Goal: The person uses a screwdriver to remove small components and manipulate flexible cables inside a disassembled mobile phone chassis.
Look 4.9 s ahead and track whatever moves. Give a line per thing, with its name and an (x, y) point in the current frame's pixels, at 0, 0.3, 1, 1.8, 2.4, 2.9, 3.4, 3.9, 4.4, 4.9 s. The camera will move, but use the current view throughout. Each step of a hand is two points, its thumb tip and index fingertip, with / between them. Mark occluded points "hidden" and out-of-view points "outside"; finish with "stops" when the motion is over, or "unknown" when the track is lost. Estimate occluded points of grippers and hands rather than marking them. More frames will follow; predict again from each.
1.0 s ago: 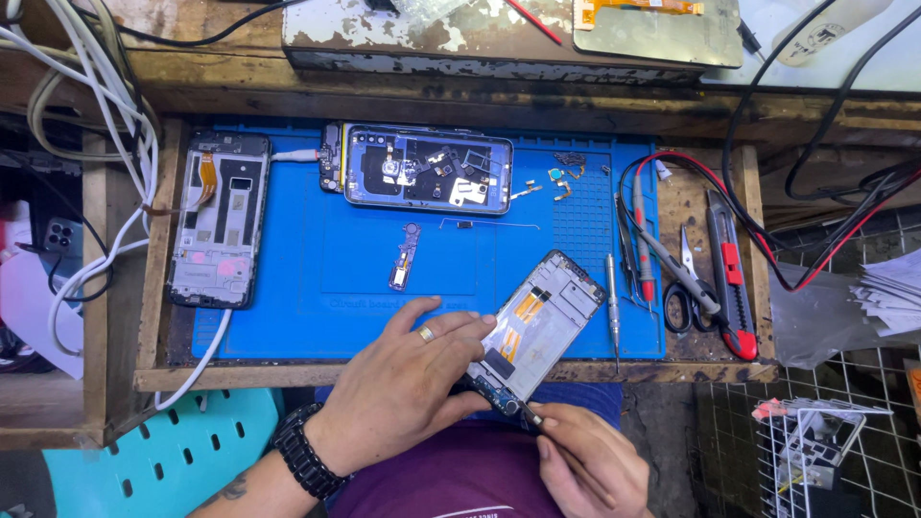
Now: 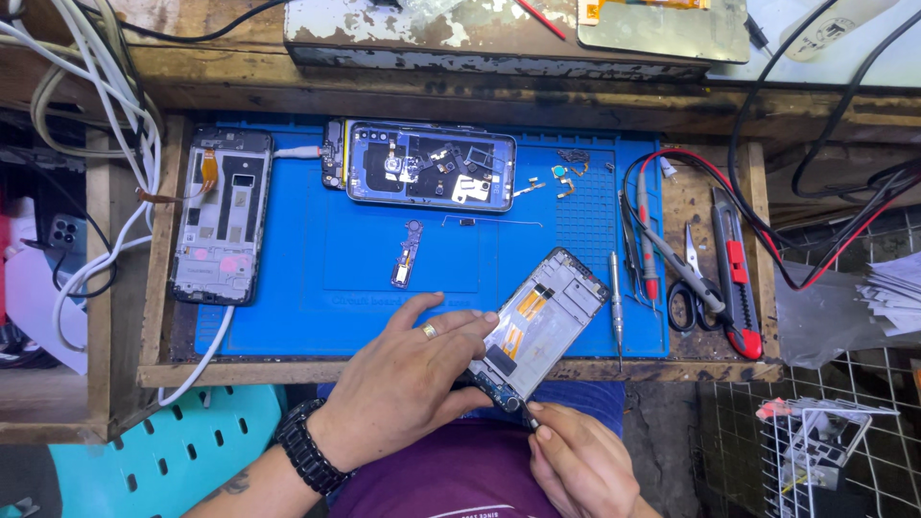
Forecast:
silver phone chassis with orange flex cables: (537, 328) (537, 328) (537, 329) (540, 330) (552, 338) (520, 344) (521, 315) stops
thin metal prying tool: (547, 437) (537, 427) (571, 448) (590, 437) (615, 427) (603, 417) (616, 451) (569, 451) (556, 436) (554, 434)
small dark blue circuit board: (495, 387) (494, 387) (495, 388) (500, 388) (525, 409) (528, 422) (536, 387) stops
left hand: (488, 403)/(488, 332) (488, 401)/(488, 335) (489, 401)/(486, 340) (492, 405)/(486, 348) (499, 410)/(509, 375) (510, 441)/(497, 412) (520, 410)/(511, 383) (531, 410)/(511, 384) (525, 410)/(509, 384) (523, 408)/(507, 385)
right hand: (531, 436)/(543, 426) (531, 435)/(538, 424) (552, 441)/(546, 425) (562, 431)/(557, 413) (582, 420)/(580, 400) (571, 405)/(568, 385) (581, 430)/(589, 415) (549, 444)/(557, 427) (537, 434)/(539, 424) (536, 435)/(536, 426)

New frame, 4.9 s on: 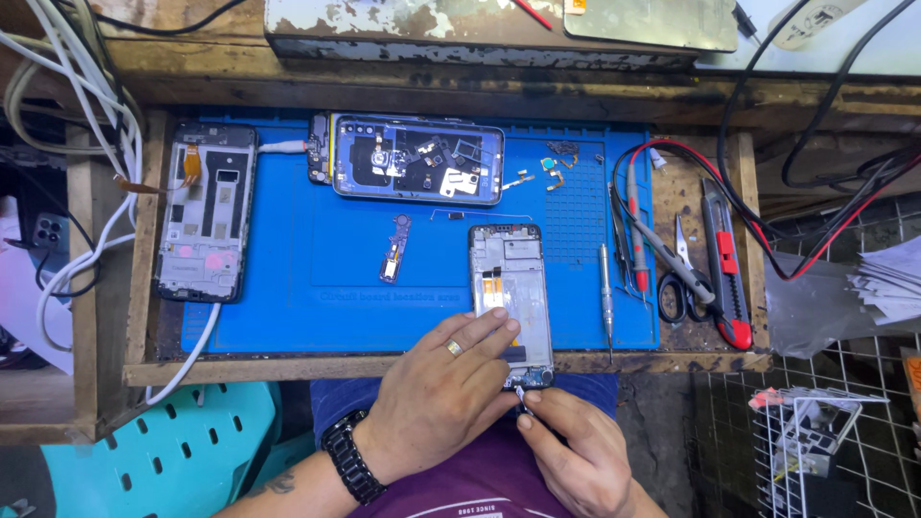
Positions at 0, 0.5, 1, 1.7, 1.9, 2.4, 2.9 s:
silver phone chassis with orange flex cables: (511, 307) (510, 310) (511, 310) (511, 310) (520, 310) (507, 306) (510, 281)
thin metal prying tool: (544, 427) (569, 442) (583, 442) (616, 444) (603, 415) (554, 439) (585, 441)
small dark blue circuit board: (522, 378) (529, 384) (360, 252) (367, 231) stops
left hand: (512, 401)/(496, 379) (512, 406)/(505, 385) (352, 275)/(338, 262) (395, 282)/(363, 267) (496, 362)/(468, 320) (517, 367)/(480, 286) (488, 316)/(504, 256)
right hand: (526, 429)/(525, 419) (548, 451)/(554, 438) (561, 417)/(568, 406) (585, 407)/(595, 384) (578, 395)/(575, 368) (533, 419)/(522, 401) (557, 409)/(551, 392)

